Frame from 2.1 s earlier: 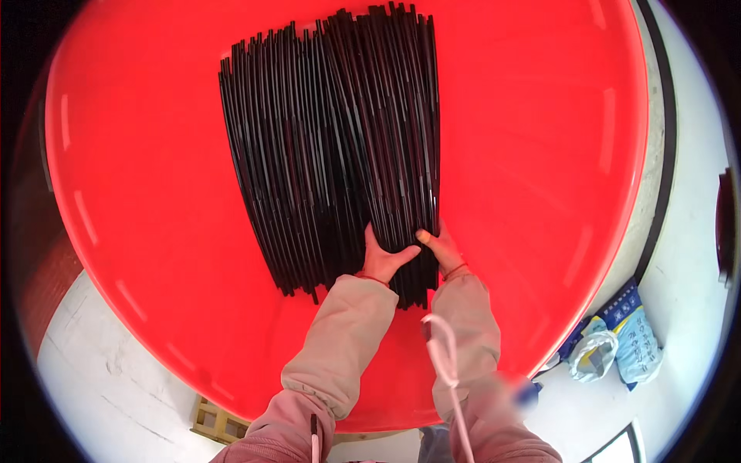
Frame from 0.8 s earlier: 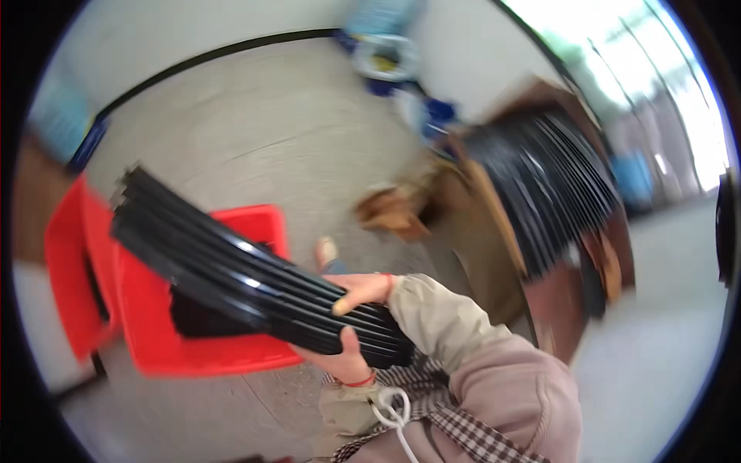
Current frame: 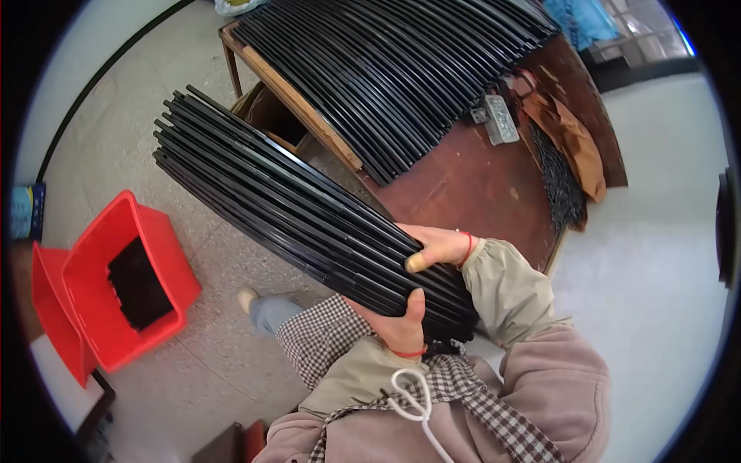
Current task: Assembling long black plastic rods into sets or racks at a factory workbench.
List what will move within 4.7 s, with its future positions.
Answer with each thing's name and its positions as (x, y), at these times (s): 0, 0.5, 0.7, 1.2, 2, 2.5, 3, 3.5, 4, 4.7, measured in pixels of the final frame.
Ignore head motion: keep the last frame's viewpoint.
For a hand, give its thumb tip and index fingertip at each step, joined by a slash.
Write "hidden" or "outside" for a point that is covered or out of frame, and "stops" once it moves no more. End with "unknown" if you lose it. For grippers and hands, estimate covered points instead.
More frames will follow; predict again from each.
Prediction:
bundle of long black rods: (310, 226) (319, 244) (326, 258) (412, 234) (419, 217) (473, 212) (481, 218) (479, 212) (483, 199) (479, 199)
handful of small black plugs: hidden hidden hidden hidden hidden hidden hidden hidden (516, 120) (490, 137)
left hand: (417, 294)/(352, 272) (437, 312)/(368, 296) (437, 314)/(372, 301) (511, 257)/(490, 249) (519, 237)/(515, 253) (404, 159)/(383, 149) (403, 186)/(382, 172) (445, 163)/(441, 145) (455, 152)/(454, 143) (459, 146)/(459, 141)
right hand: (413, 270)/(371, 242) (427, 296)/(382, 263) (429, 297)/(385, 268) (513, 240)/(476, 226) (497, 189)/(482, 167) (485, 173)/(483, 160) (478, 165)/(477, 153) (537, 165)/(534, 157) (511, 124)/(513, 122) (490, 141)/(486, 134)

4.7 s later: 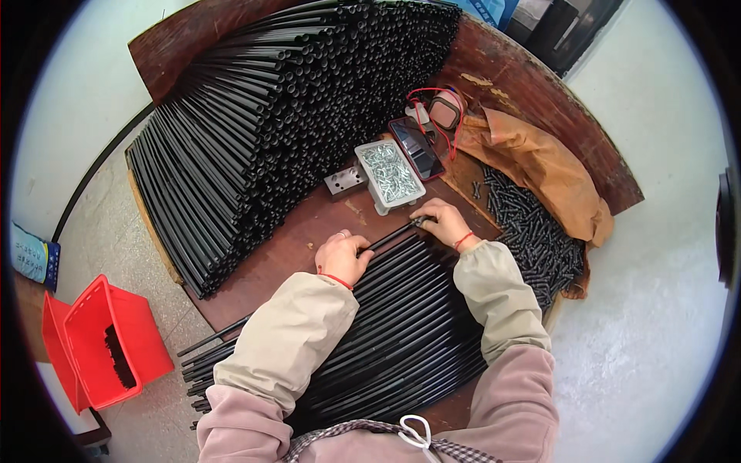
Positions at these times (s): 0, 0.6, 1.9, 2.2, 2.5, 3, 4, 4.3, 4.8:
right hand: (423, 225)/(413, 218) (438, 227)/(433, 215) (428, 224)/(418, 218) (425, 225)/(417, 218) (424, 222)/(417, 215) (433, 217)/(427, 209) (422, 227)/(414, 211) (419, 233)/(414, 225) (431, 218)/(427, 215)

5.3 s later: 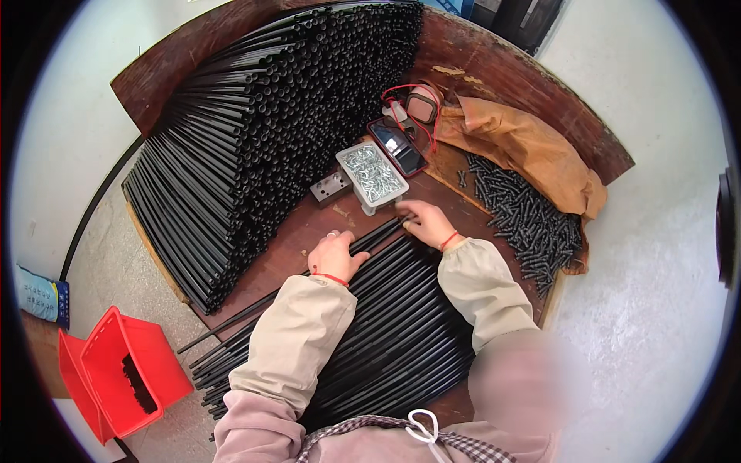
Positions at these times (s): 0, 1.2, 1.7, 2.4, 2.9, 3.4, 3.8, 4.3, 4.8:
small bunch of black rods: (301, 284) (301, 293) (303, 292) (298, 281) (299, 299) (299, 295) stops
handful of small black plugs: hidden hidden hidden (483, 179) (441, 217) (414, 218) (405, 213) (437, 184) (405, 208)
left hand: (360, 255)/(347, 244) (357, 262)/(343, 258) (361, 268)/(350, 257) (355, 259)/(342, 246) (351, 272)/(340, 264) (349, 267)/(339, 261) stops
right hand: (406, 227)/(398, 212) (408, 229)/(397, 221) (415, 233)/(408, 226) (479, 186)/(484, 180) (454, 218)/(448, 208) (423, 218)/(417, 213) (413, 218)/(407, 213) (424, 204)/(422, 193) (417, 211)/(412, 202)

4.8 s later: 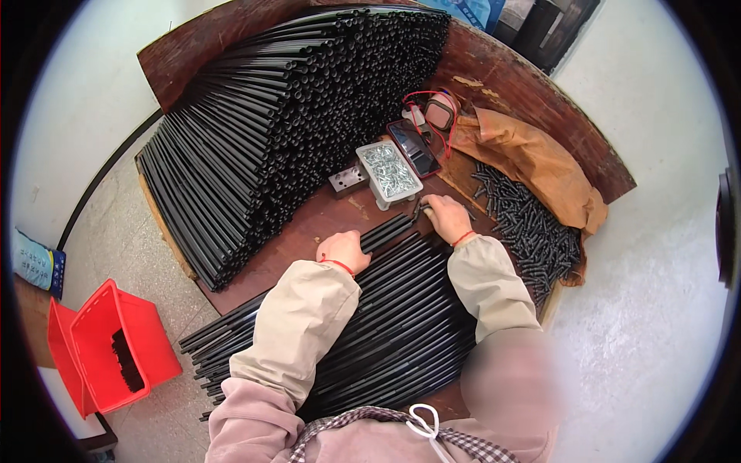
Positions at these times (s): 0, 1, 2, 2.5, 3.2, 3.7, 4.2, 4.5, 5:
handful of small black plugs: (419, 208) (430, 212) (413, 221) (433, 214) (427, 227) (424, 225) hidden hidden hidden
left hand: (364, 255)/(352, 247) (364, 260)/(352, 253) (353, 268)/(344, 258) (356, 267)/(345, 256) (360, 277)/(350, 265) (358, 270)/(350, 261) (360, 263)/(350, 252) (359, 276)/(352, 262) (354, 267)/(347, 253)
right hand: (430, 212)/(426, 203) (428, 214)/(425, 206) (421, 228)/(413, 221) (439, 220)/(430, 215) (435, 234)/(427, 229) (430, 235)/(417, 223) (481, 228)/(477, 221) (454, 236)/(453, 230) (431, 223)/(425, 218)

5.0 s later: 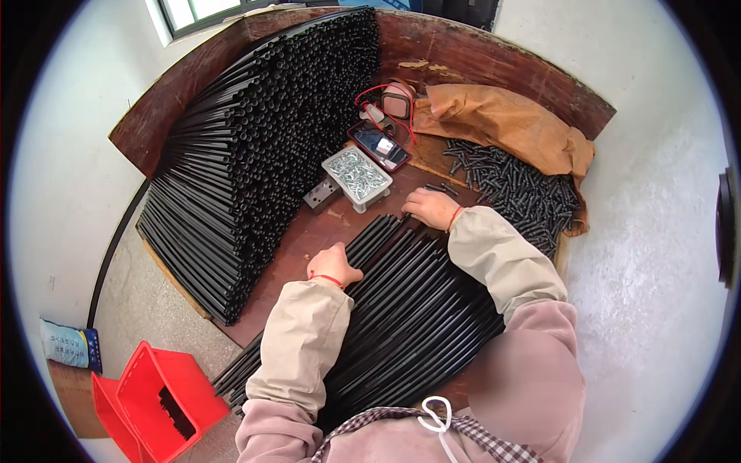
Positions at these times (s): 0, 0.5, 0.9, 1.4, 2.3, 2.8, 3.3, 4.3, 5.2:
right hand: (413, 213)/(407, 210) (405, 210)/(401, 206) (415, 210)/(412, 207) (411, 224)/(401, 218) (421, 219)/(414, 213) (426, 218)/(418, 213) (418, 224)/(408, 218) (412, 223)/(404, 220) (402, 227)/(389, 217)

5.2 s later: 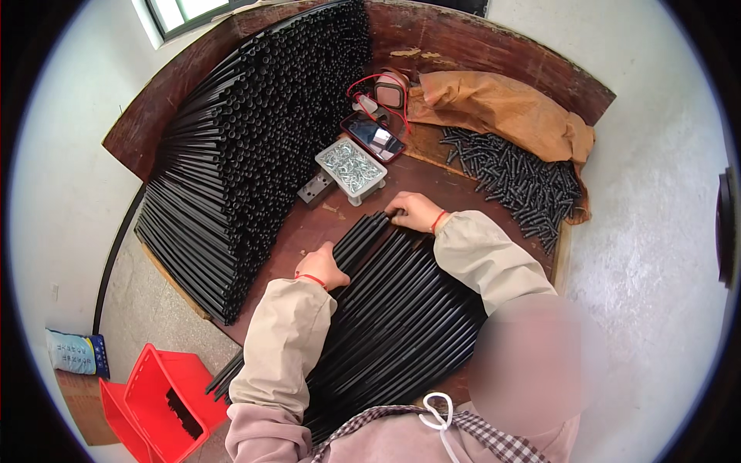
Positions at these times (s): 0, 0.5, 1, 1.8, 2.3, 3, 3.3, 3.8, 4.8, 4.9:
handful of small black plugs: hidden (455, 147) (416, 213) (403, 208) (406, 208) (405, 208) (407, 209) (417, 185) (409, 216) (408, 216)
right hand: (400, 219)/(386, 209) (450, 163)/(447, 156) (423, 213)/(416, 208) (408, 218)/(398, 211) (412, 208)/(404, 204) (412, 216)/(402, 209) (412, 210)/(402, 206) (410, 203)/(404, 193) (414, 218)/(406, 218) (414, 218)/(405, 220)

